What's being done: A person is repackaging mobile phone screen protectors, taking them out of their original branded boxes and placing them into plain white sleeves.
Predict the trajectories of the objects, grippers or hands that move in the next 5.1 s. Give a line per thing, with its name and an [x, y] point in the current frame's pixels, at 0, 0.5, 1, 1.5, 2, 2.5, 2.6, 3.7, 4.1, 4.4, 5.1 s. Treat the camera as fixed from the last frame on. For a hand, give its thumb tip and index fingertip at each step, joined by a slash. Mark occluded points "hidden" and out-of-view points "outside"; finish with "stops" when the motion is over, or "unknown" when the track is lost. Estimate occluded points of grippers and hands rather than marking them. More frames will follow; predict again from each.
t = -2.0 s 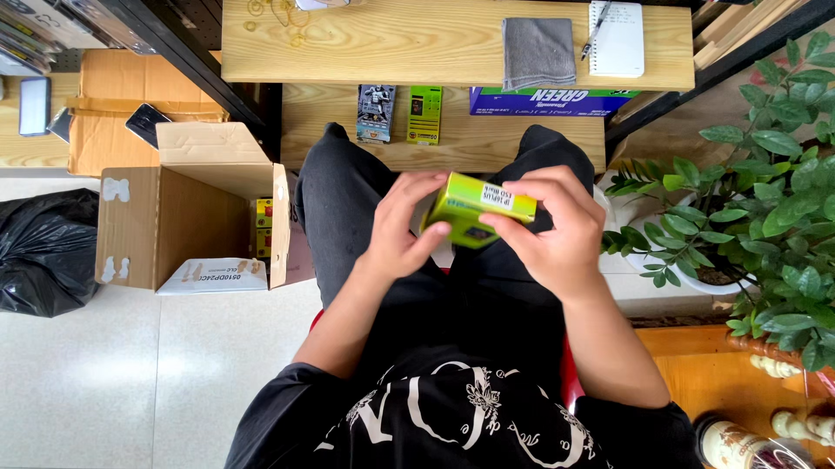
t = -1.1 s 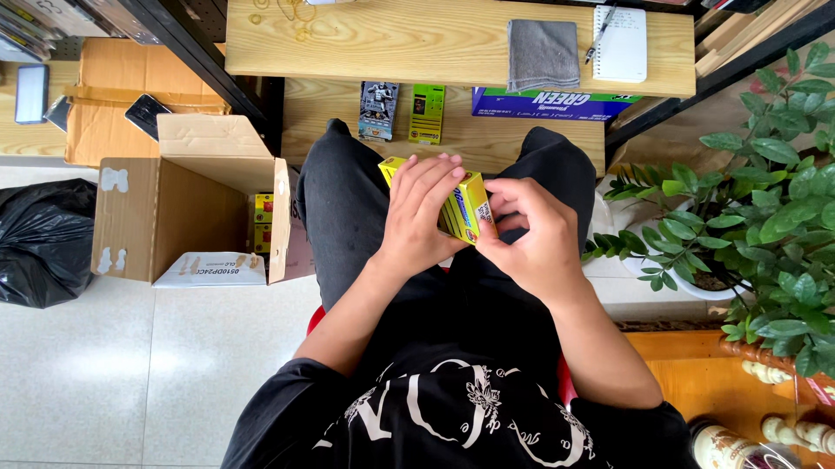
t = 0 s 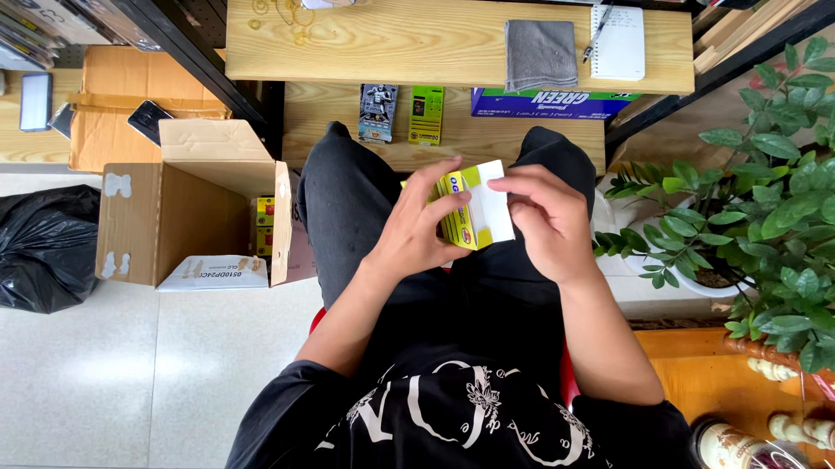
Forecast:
yellow-green screen protector box: [462, 208] [459, 210] [446, 193] [446, 199] [418, 189] [421, 154] [423, 154] [380, 94] [394, 107] [366, 53] [356, 25]
stack of white-sleeved screen protectors: hidden hidden [452, 183] [458, 193] [464, 202] [469, 210] [471, 212] [502, 173] [501, 172] [489, 176] [479, 178]
left hand: [479, 239]/[470, 189] [478, 239]/[455, 168] [469, 224]/[428, 140] [474, 224]/[435, 147] [450, 183]/[499, 151] [469, 184]/[510, 166] [469, 185]/[509, 168] [362, 84]/[361, 46] [365, 72]/[390, 85] [345, 30]/[340, 43] [381, 81]/[370, 60]
right hand: [517, 203]/[488, 185] [495, 209]/[479, 194] [472, 221]/[476, 230] [482, 214]/[478, 200] [485, 196]/[478, 169] [473, 180]/[472, 179] [470, 181]/[471, 174] [526, 188]/[518, 168] [524, 184]/[521, 170] [516, 184]/[511, 167] [506, 184]/[498, 169]

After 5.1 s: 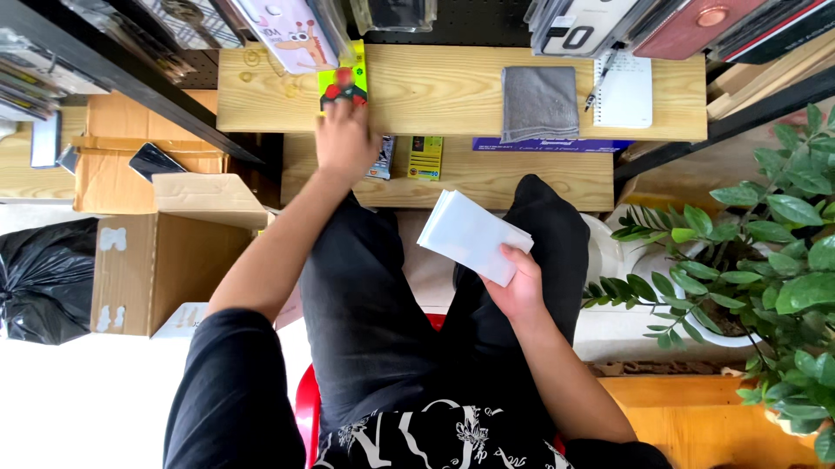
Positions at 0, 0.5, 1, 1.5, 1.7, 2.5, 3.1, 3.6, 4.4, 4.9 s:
stack of white-sleeved screen protectors: [474, 237] [468, 249] [451, 291] [421, 192] [426, 188] [422, 204] [429, 201] [429, 202] [396, 212] [432, 153]
left hand: [372, 133]/[362, 112] [376, 168]/[358, 148] [456, 285]/[479, 284] [423, 214]/[416, 182] [419, 209]/[412, 185] [434, 213]/[430, 200] [415, 196]/[420, 204] [406, 192]/[416, 210] [400, 204]/[404, 177] [441, 165]/[405, 137]
right hand: [501, 247]/[493, 225] [497, 246]/[500, 229] [473, 251]/[474, 229] [444, 200]/[447, 195] [469, 192]/[469, 183] [457, 202]/[454, 194] [466, 198]/[463, 184] [457, 201]/[458, 183] [428, 223]/[443, 204] [434, 171]/[439, 166]

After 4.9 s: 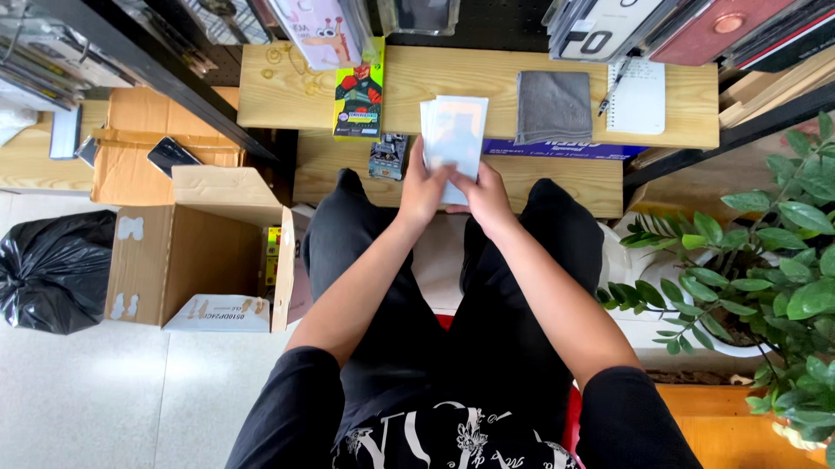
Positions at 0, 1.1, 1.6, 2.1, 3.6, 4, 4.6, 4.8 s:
stack of white-sleeved screen protectors: [453, 146] [460, 75] [453, 27] stops
single white sleeve: hidden hidden [454, 109] [421, 91] [498, 183] [482, 175] [449, 180] [445, 165]
yellow tiger-print glass screen protector: hidden hidden hidden [418, 82] [556, 92] [512, 108] [455, 122] [447, 106]
left hand: [458, 162]/[422, 135] [437, 92]/[417, 82] [452, 83]/[447, 74] [380, 48]/[447, 57] [493, 139]/[544, 171] [470, 113]/[531, 138] [423, 81]/[486, 97] [412, 60]/[478, 75]
right hand: [451, 168]/[454, 163] [473, 112]/[483, 114] [468, 133]/[465, 133] [427, 130]/[425, 138] [615, 46]/[575, 23] [567, 55]/[526, 46] [502, 76]/[498, 74] [513, 76]/[511, 111]

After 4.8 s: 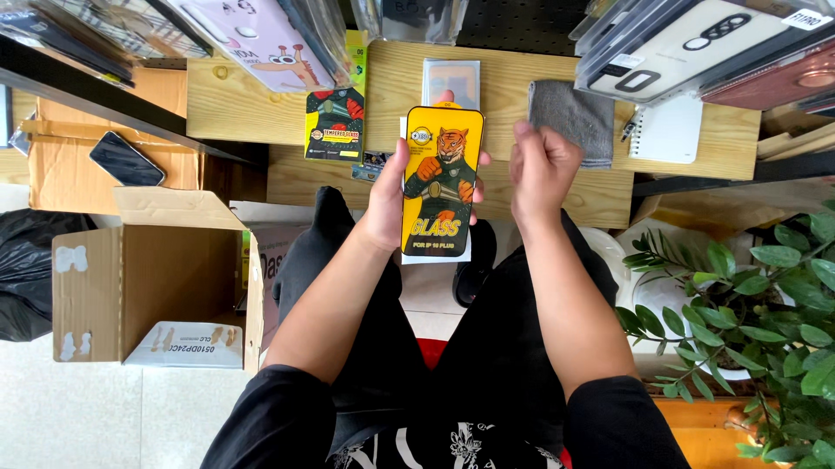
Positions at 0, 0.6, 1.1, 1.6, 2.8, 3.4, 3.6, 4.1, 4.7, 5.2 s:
single white sleeve: [436, 259] [433, 261] [410, 246] [401, 231] hidden [397, 231] [401, 240] [411, 252] [441, 146] [440, 147]
yellow tiger-print glass screen protector: [441, 181] [447, 187] [423, 169] [401, 149] [396, 146] [402, 153] [423, 163] [445, 183] [458, 192] [461, 192]
left hand: [395, 124]/[483, 138] [420, 149]/[473, 147] [390, 128]/[448, 122] [350, 103]/[399, 61] [344, 101]/[391, 65] [348, 105]/[403, 65] [371, 107]/[448, 112] [419, 133]/[472, 143] [440, 152]/[486, 151] [446, 159]/[478, 149]
right hand: [526, 118]/[521, 160] [485, 186]/[482, 113] [437, 223]/[425, 158] [424, 269]/[399, 210] [396, 279]/[370, 221] [429, 248]/[405, 186] [412, 269]/[378, 217] [490, 180]/[502, 105] [473, 206]/[462, 133] [466, 202]/[466, 134]

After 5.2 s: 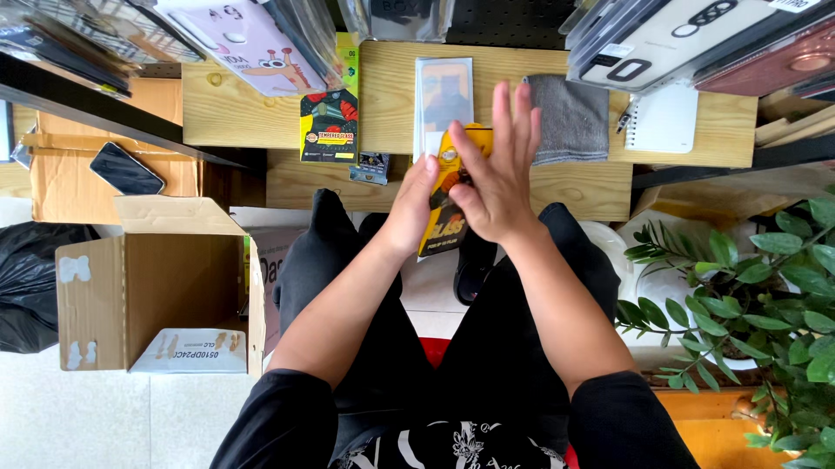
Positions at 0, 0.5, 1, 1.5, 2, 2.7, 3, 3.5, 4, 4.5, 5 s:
single white sleeve: [432, 146] [430, 255] [427, 231] [406, 199] [418, 200] [422, 230] [434, 221] [449, 195] [462, 161] [405, 160] [411, 163]
yellow tiger-print glass screen protector: [454, 190] [435, 183] [411, 161] [389, 147] [402, 152] [435, 175] [453, 192] [464, 201] [473, 161] [502, 178] [498, 179]
left hand: [437, 157]/[470, 147] [409, 144]/[456, 134] [381, 117]/[416, 91] [349, 114]/[368, 93] [352, 115]/[383, 102] [386, 123]/[423, 101] [413, 135]/[458, 115] [466, 169]/[473, 129] [490, 190]/[459, 110] [396, 125]/[391, 90] [398, 125]/[406, 97]
right hand: [458, 199]/[456, 131] [483, 174]/[484, 104] [463, 201]/[439, 136] [462, 241]/[425, 177] [441, 255]/[408, 200] [433, 269]/[410, 220] [452, 251]/[429, 201] [474, 180]/[459, 141] [472, 175]/[470, 118] [549, 125]/[508, 93] [548, 133]/[505, 100]

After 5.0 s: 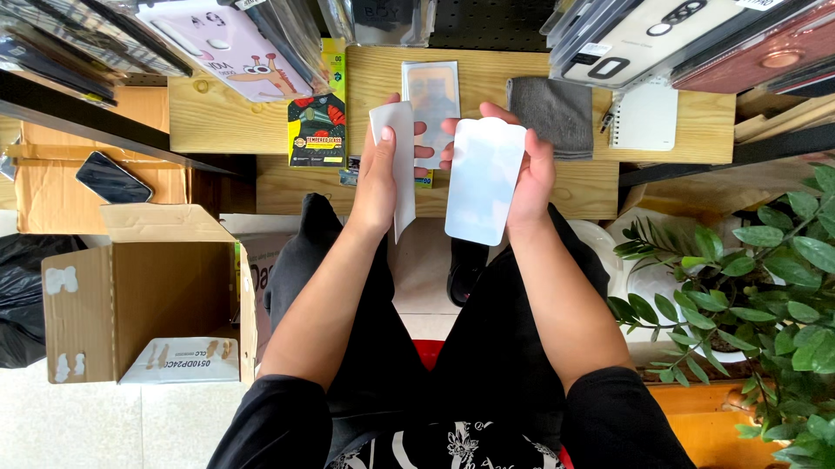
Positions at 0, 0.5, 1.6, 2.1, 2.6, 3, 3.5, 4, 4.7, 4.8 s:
single white sleeve: [398, 167] [405, 169] [414, 150] [414, 148] [417, 147] [423, 146] [435, 158] [444, 195] [429, 240] [431, 239]
yellow tiger-print glass screen protector: [484, 181] [482, 179] [479, 180] [476, 179] [475, 175] [483, 175] [469, 174] [466, 178] [444, 162] [443, 160]
left hand: [384, 129]/[391, 101] [397, 133]/[407, 105] [424, 144]/[420, 114] [423, 144]/[418, 114] [427, 144]/[422, 111] [428, 145]/[424, 110] [428, 155]/[424, 115] [452, 151]/[466, 127] [409, 148]/[461, 137] [409, 149]/[454, 135]
right hand: [531, 135]/[488, 104] [528, 127]/[485, 100] [523, 135]/[477, 103] [517, 131]/[467, 99] [520, 121]/[471, 95] [528, 124]/[484, 101] [485, 162]/[477, 107] [469, 131]/[480, 106] [491, 164]/[478, 101] [478, 164]/[473, 102]

